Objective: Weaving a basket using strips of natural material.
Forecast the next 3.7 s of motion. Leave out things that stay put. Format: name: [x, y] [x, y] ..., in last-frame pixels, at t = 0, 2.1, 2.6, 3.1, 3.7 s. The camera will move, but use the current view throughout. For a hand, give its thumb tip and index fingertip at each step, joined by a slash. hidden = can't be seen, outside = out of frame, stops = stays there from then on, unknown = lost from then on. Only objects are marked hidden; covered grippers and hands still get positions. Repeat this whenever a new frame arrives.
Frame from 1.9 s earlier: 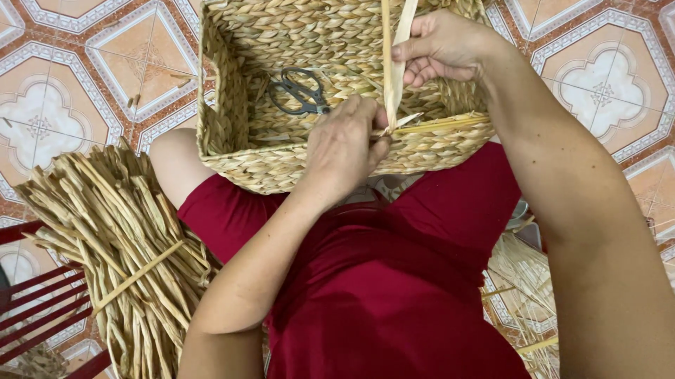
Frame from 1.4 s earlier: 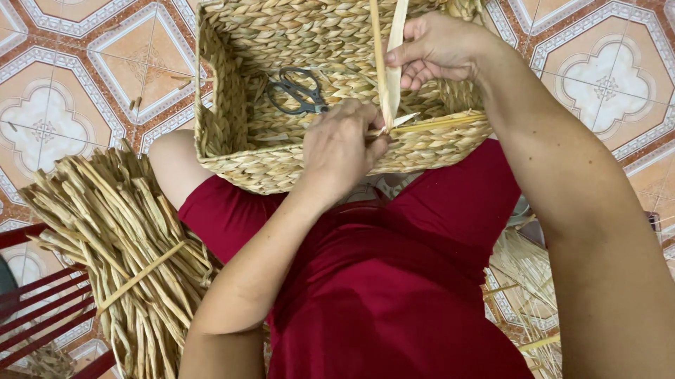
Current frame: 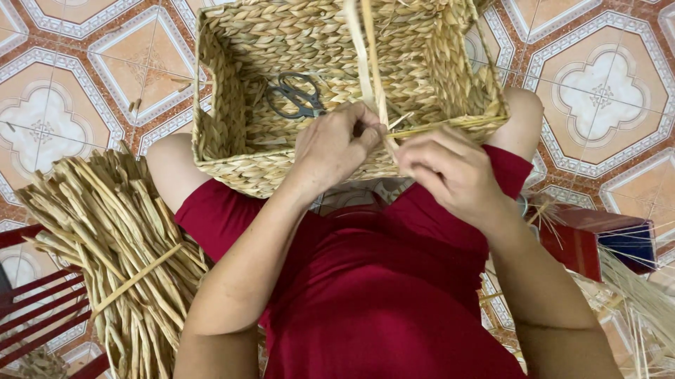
long pale weaving strip: [367, 58] [435, 50] [411, 29] [425, 47] [388, 55]
left hand: [377, 133]/[373, 138] [385, 129]/[383, 132] [395, 147]/[390, 130] [389, 147]/[376, 128] [386, 126]/[383, 131]
right hand: [405, 166]/[405, 161] [582, 90]/[564, 100] unknown

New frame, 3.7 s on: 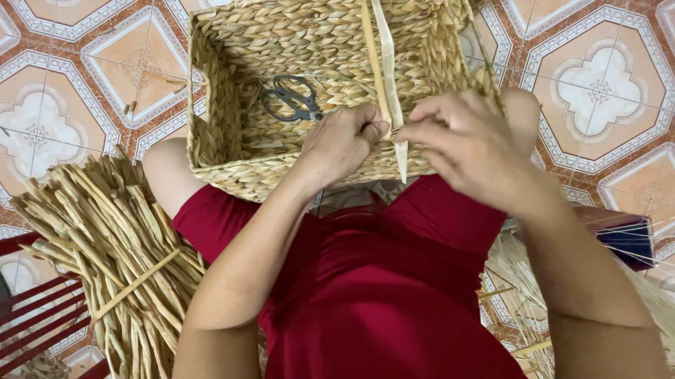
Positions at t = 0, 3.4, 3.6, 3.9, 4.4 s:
long pale weaving strip: [384, 53] [426, 35] [411, 36] [409, 41] [408, 42]
left hand: [384, 125]/[381, 130] [390, 139]/[379, 126] [389, 138]/[373, 120] [390, 138]/[376, 118] [396, 137]/[385, 123]

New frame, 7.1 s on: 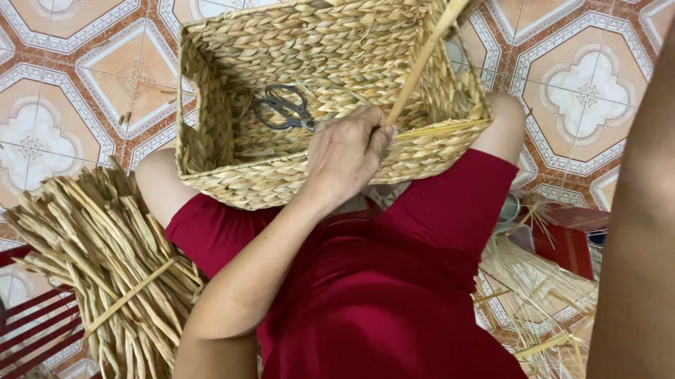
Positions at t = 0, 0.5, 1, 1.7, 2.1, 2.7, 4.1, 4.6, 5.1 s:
long pale weaving strip: [427, 51] [439, 61] [413, 49] [391, 59] [477, 242] [451, 220] [453, 65] [428, 42] [408, 45]
left hand: [391, 128]/[383, 131] [398, 145]/[388, 133] [390, 144]/[377, 128] [383, 128]/[378, 132] [383, 124]/[370, 134] [385, 122]/[370, 136] [401, 138]/[393, 136] [391, 145]/[383, 130] [392, 144]/[378, 124]

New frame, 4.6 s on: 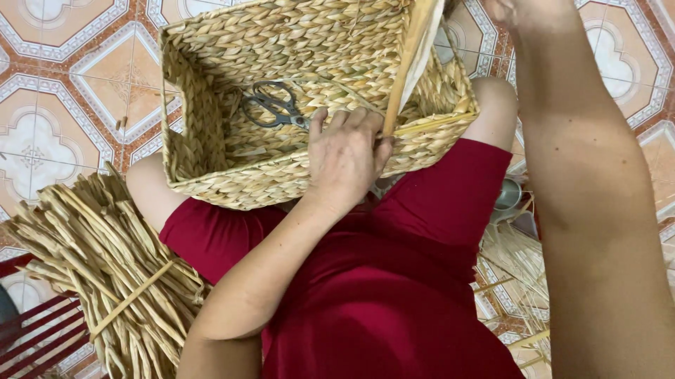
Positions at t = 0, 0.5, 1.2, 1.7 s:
long pale weaving strip: [419, 37] [398, 41] [359, 35] [501, 226]
left hand: [386, 143]/[377, 129] [386, 143]/[371, 123] [388, 126]/[376, 132] [390, 127]/[375, 138]

